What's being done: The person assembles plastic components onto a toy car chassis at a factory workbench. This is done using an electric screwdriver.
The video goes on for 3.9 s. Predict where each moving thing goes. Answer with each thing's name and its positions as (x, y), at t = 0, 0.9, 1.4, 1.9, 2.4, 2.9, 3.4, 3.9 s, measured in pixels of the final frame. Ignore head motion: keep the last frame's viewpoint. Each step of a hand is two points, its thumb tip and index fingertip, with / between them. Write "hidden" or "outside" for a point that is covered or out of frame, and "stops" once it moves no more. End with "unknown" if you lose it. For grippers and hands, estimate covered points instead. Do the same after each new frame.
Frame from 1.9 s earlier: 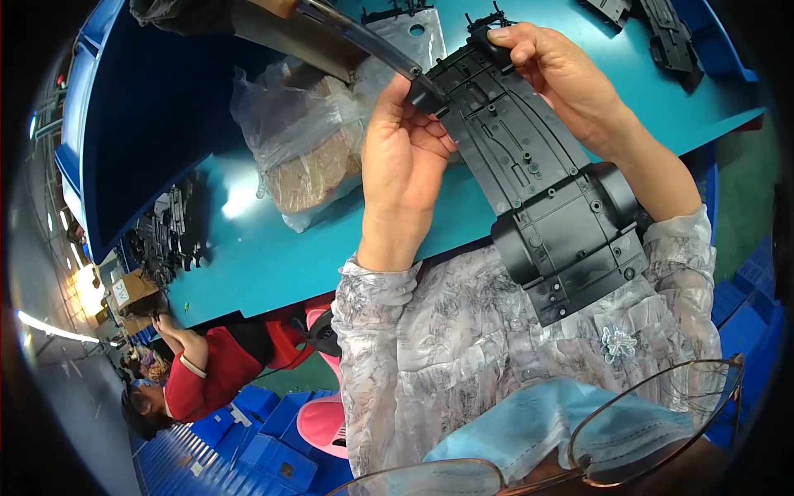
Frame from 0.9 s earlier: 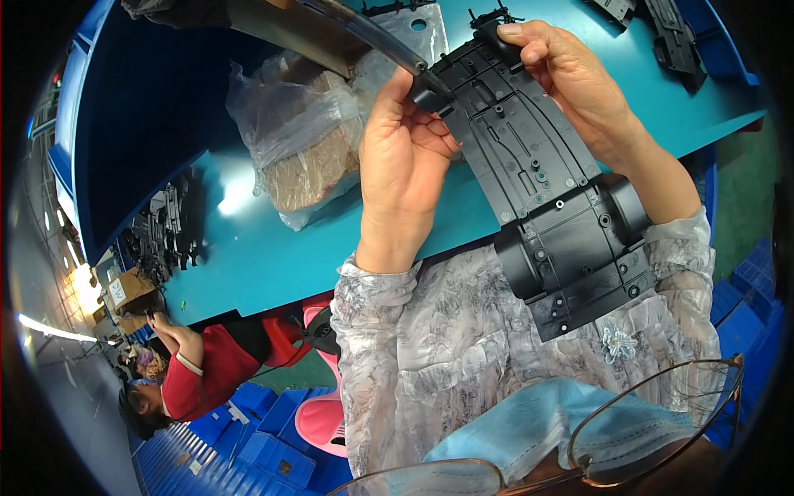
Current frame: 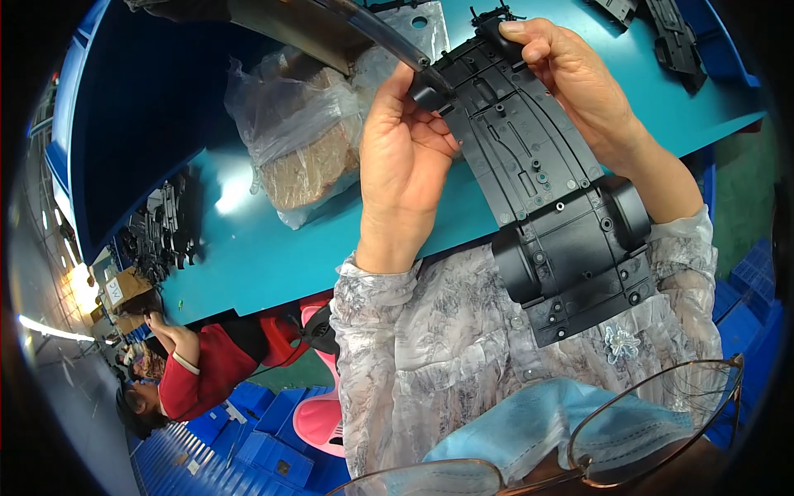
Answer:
black toy car chassis: (536, 176) (538, 170) (520, 182) (466, 232) (303, 267) (311, 268) (217, 239) hidden
left hand: (419, 83)/(425, 76) (405, 78)/(416, 76) (405, 104)/(436, 109) (371, 179)/(395, 196) (228, 298)/(234, 287) (233, 293)/(242, 285) (191, 301)/(198, 282) (169, 258)/(175, 246)
right hand: (518, 29)/(528, 49) (513, 33)/(501, 41) (511, 65)/(515, 88) (487, 121)/(474, 142) (498, 120)/(480, 132) (499, 116)/(480, 125) (505, 115)/(486, 122) (512, 123)/(493, 129)

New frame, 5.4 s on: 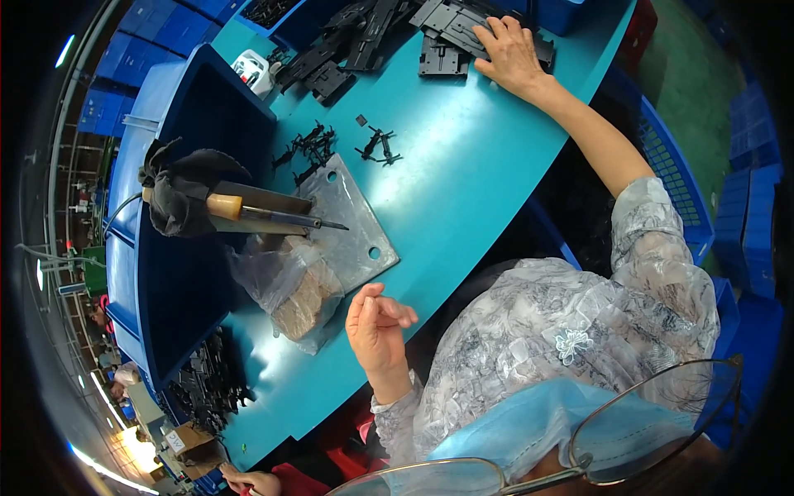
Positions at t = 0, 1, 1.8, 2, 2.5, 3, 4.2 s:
black toy car chassis: (475, 30) (414, 289) (416, 279) (426, 280) stops
small black plastic axle piece: (386, 148) (389, 149) (429, 200) (411, 218) (401, 223) (399, 231) hidden
right hand: (485, 60)/(479, 27) (420, 170)/(392, 161) (420, 186)/(413, 188) (414, 221)/(401, 219) (411, 226)/(397, 216) (404, 229)/(393, 221) (402, 241)/(390, 229)

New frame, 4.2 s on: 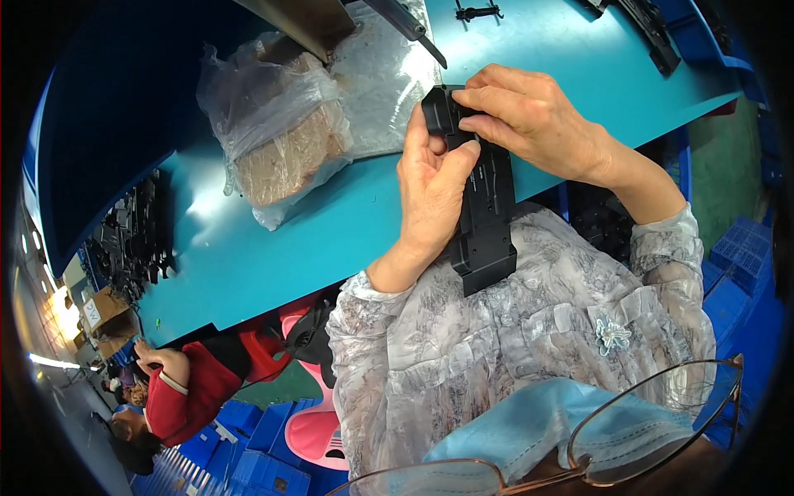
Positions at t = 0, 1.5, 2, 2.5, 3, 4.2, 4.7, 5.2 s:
right hand: (478, 125)/(470, 102) (487, 124)/(478, 104) (492, 128)/(488, 114) (496, 132)/(495, 116) (496, 129)/(488, 114) (523, 133)/(511, 109) stops

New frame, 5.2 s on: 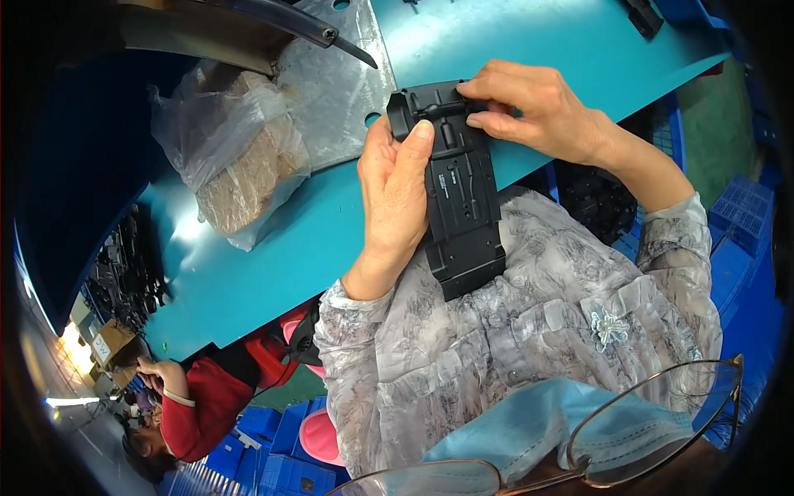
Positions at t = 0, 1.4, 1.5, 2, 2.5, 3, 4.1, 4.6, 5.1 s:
black toy car chassis: (458, 187) (502, 155) (500, 152) (467, 166) (449, 191) (442, 197) (440, 201) stops
left hand: (428, 125)/(430, 118) (436, 117)/(409, 88) (432, 118)/(410, 92) (380, 124)/(401, 119) (342, 132)/(356, 122) (318, 141)/(329, 129) (309, 145)/(324, 135) (309, 147)/(317, 136) (306, 147)/(314, 136)
right hand: (484, 122)/(474, 95) (485, 80)/(478, 94) (488, 77)/(483, 93) (460, 65)/(448, 87) (447, 68)/(427, 84) (431, 60)/(410, 82) (428, 55)/(417, 82) (429, 57)/(408, 79) (425, 55)/(409, 81)

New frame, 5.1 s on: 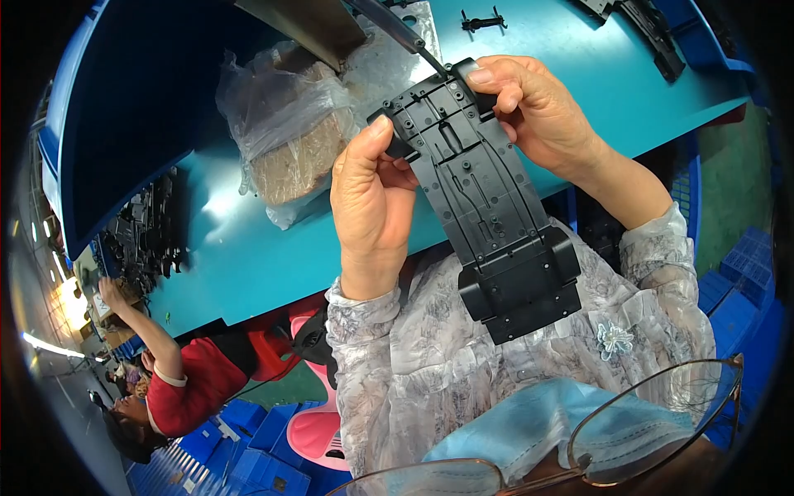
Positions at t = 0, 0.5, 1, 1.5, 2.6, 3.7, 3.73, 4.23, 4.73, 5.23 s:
black toy car chassis: (479, 195) (481, 196) (481, 196) (477, 192) (468, 166) stops
left hand: (377, 131)/(384, 124) (380, 131)/(390, 122) (376, 135)/(393, 122) (373, 127)/(386, 116) (364, 93)/(372, 85) (364, 97)/(369, 87) stops
right hand: (486, 75)/(470, 93) (491, 79)/(475, 95) (494, 79)/(477, 99) (486, 71)/(494, 99) (465, 37)/(462, 56) (464, 39)/(467, 59) (464, 39)/(467, 59) (467, 39)/(464, 58) (469, 38)/(461, 56) (469, 40)/(458, 56)

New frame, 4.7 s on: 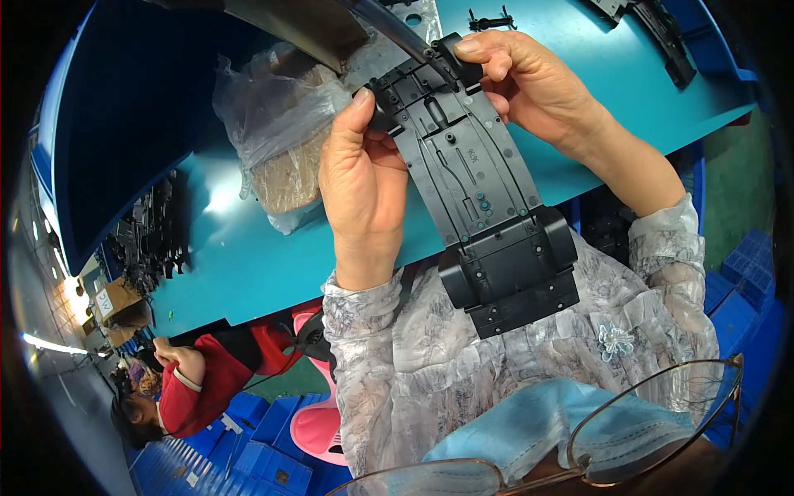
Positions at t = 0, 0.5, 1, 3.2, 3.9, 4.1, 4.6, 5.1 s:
black toy car chassis: (473, 175) (472, 177) (478, 174) (534, 190) (537, 192) (537, 192) (534, 189) (525, 184)
left hand: (363, 104)/(368, 93) (364, 102)/(367, 95) (373, 107)/(375, 100) (427, 105)/(458, 114) (436, 110)/(465, 111) (435, 113)/(459, 116) (438, 118)/(462, 123) (439, 119)/(461, 109)
right hand: (479, 45)/(469, 63) (478, 47)/(466, 63) (476, 48)/(463, 62) (549, 66)/(560, 98) (558, 74)/(566, 107) (558, 74)/(572, 107) (558, 81)/(567, 104) (550, 81)/(534, 93)

